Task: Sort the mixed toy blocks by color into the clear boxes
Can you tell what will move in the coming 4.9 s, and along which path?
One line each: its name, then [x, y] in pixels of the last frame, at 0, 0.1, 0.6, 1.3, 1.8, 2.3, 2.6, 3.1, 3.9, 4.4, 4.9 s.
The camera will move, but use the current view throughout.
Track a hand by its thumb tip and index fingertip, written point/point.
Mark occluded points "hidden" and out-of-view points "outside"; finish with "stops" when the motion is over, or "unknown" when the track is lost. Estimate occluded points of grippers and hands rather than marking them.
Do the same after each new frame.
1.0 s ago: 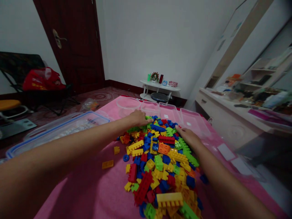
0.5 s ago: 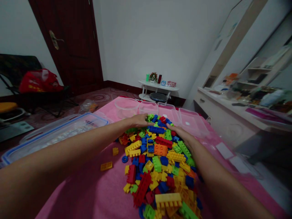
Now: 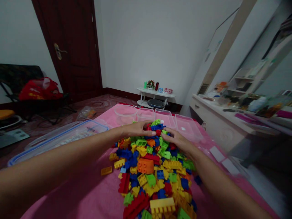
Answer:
pile of mixed toy blocks: [154, 169] [153, 170] [155, 165] [153, 164] [151, 167] [151, 151] [148, 153] [151, 152] [146, 152] stops
left hand: [156, 134]/[157, 125] [151, 145]/[154, 130] [128, 206]/[144, 155] [138, 138]/[137, 122] [147, 158]/[149, 136] [157, 186]/[159, 149] [159, 153]/[158, 137] [158, 157]/[158, 142] [196, 206]/[208, 185] [164, 151]/[165, 146] [145, 129]/[144, 127]
right hand: [161, 134]/[157, 130] [168, 146]/[163, 137] [181, 200]/[184, 167] [183, 151]/[184, 139] [162, 159]/[165, 138] [159, 166]/[154, 154] [168, 144]/[163, 141] [208, 165]/[205, 159] [202, 157]/[201, 157] [198, 158]/[194, 155] [163, 163]/[156, 156]

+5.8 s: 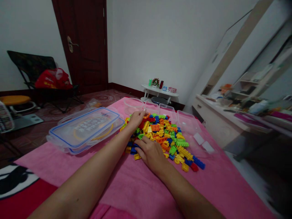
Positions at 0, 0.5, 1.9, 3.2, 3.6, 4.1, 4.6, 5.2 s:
small blue block: hidden [197, 125] hidden hidden hidden hidden hidden [133, 107]
red block: hidden hidden hidden [143, 121] [143, 121] [143, 121] [148, 119] [154, 116]
left hand: [146, 109]/[149, 115] [151, 117]/[148, 124] [150, 121]/[150, 122] [146, 93]/[145, 96] [144, 107]/[141, 107] [137, 112]/[141, 109] [144, 125]/[146, 121] [154, 109]/[157, 108]
right hand: [138, 147]/[135, 142] [199, 125]/[199, 125] [187, 140]/[187, 138] [182, 119]/[180, 118] [181, 121]/[178, 120] [177, 125]/[174, 125] [171, 129]/[167, 128] [172, 129]/[169, 128]

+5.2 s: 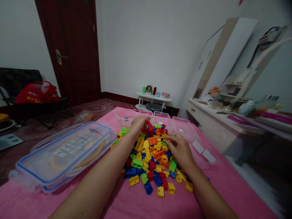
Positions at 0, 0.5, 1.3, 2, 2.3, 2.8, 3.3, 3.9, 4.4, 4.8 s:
red block: [149, 127] [144, 129] [147, 122] [149, 116] hidden hidden hidden hidden hidden hidden
wide orange block: [152, 141] [152, 141] [152, 141] [152, 141] [152, 141] [152, 141] [157, 138] [163, 135] [184, 127] [191, 148]
left hand: [148, 120]/[151, 118] [143, 121]/[146, 123] [150, 136]/[152, 137] [152, 119]/[148, 120] [150, 120]/[146, 121] [151, 123]/[151, 121] [158, 152]/[159, 146] [155, 129]/[151, 130] [160, 140]/[157, 139] [157, 157]/[158, 153]
right hand: [169, 141]/[165, 140] [166, 126]/[165, 120] [165, 133]/[163, 133] [175, 125]/[173, 125] [175, 125]/[173, 125] [170, 131]/[168, 132] [164, 142]/[162, 136] [160, 138]/[159, 130] [179, 131]/[178, 127] [190, 135]/[190, 132]

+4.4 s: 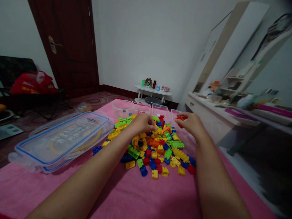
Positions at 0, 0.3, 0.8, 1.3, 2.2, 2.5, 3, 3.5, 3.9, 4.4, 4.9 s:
wide orange block: [181, 117] [186, 137] stops
long yellow block: hidden hidden hidden hidden hidden hidden [166, 123] [185, 114] [183, 115] [180, 116] [180, 116]
yellow block: hidden hidden hidden hidden hidden hidden hidden hidden hidden [152, 125] [164, 124]
left hand: [156, 129]/[153, 128] [152, 145]/[154, 142] [162, 122]/[159, 129] [163, 141]/[166, 136] [151, 116]/[150, 113] [151, 117]/[151, 115] [147, 130]/[146, 128] [147, 138]/[147, 134] [149, 133]/[149, 133] [157, 123]/[151, 124] [152, 121]/[153, 121]
right hand: [175, 121]/[175, 118] [186, 125]/[187, 123] [166, 129]/[165, 130] [181, 121]/[183, 119] [154, 131]/[155, 123] [158, 131]/[156, 126] [159, 128]/[162, 124] [186, 113]/[195, 108] [182, 112]/[182, 109] [155, 131]/[152, 123] unknown

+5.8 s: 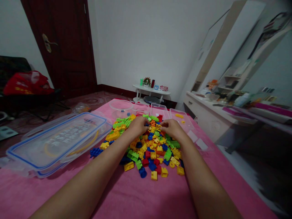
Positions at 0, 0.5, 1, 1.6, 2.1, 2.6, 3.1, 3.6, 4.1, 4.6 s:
small red block: hidden hidden hidden [147, 123] [144, 120] [139, 114] stops
left hand: [148, 128]/[149, 125] [147, 128]/[149, 126] [148, 127]/[148, 126] [148, 109]/[151, 116] [147, 114]/[148, 114] [144, 102]/[146, 102] [154, 113]/[155, 114] [155, 128]/[160, 127] [160, 126]/[157, 121] [157, 116]/[158, 117]
right hand: [162, 129]/[159, 127] [176, 112]/[178, 108] [162, 124]/[158, 121] [164, 120]/[160, 116] [170, 109]/[169, 107] [173, 109]/[172, 107] [167, 123]/[165, 122] [168, 141]/[168, 135] [171, 130]/[167, 128] [158, 125]/[155, 114]

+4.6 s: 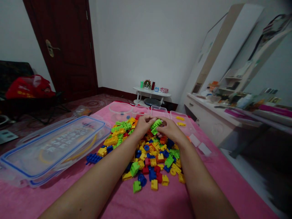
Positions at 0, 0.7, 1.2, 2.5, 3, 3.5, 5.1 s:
long green block: [156, 126] [161, 118] [157, 113] stops
long yellow block: hidden hidden hidden [167, 147] [155, 130] hidden hidden
long blue block: hidden hidden hidden hidden [146, 130] [150, 129] [145, 103]
left hand: [157, 119]/[157, 121] [149, 116]/[150, 115] [149, 117]/[150, 115] [149, 118]/[150, 116] [146, 113]/[145, 113] [151, 129]/[148, 125] [141, 96]/[143, 96]
right hand: [158, 129]/[154, 117] [160, 120]/[163, 117] unknown

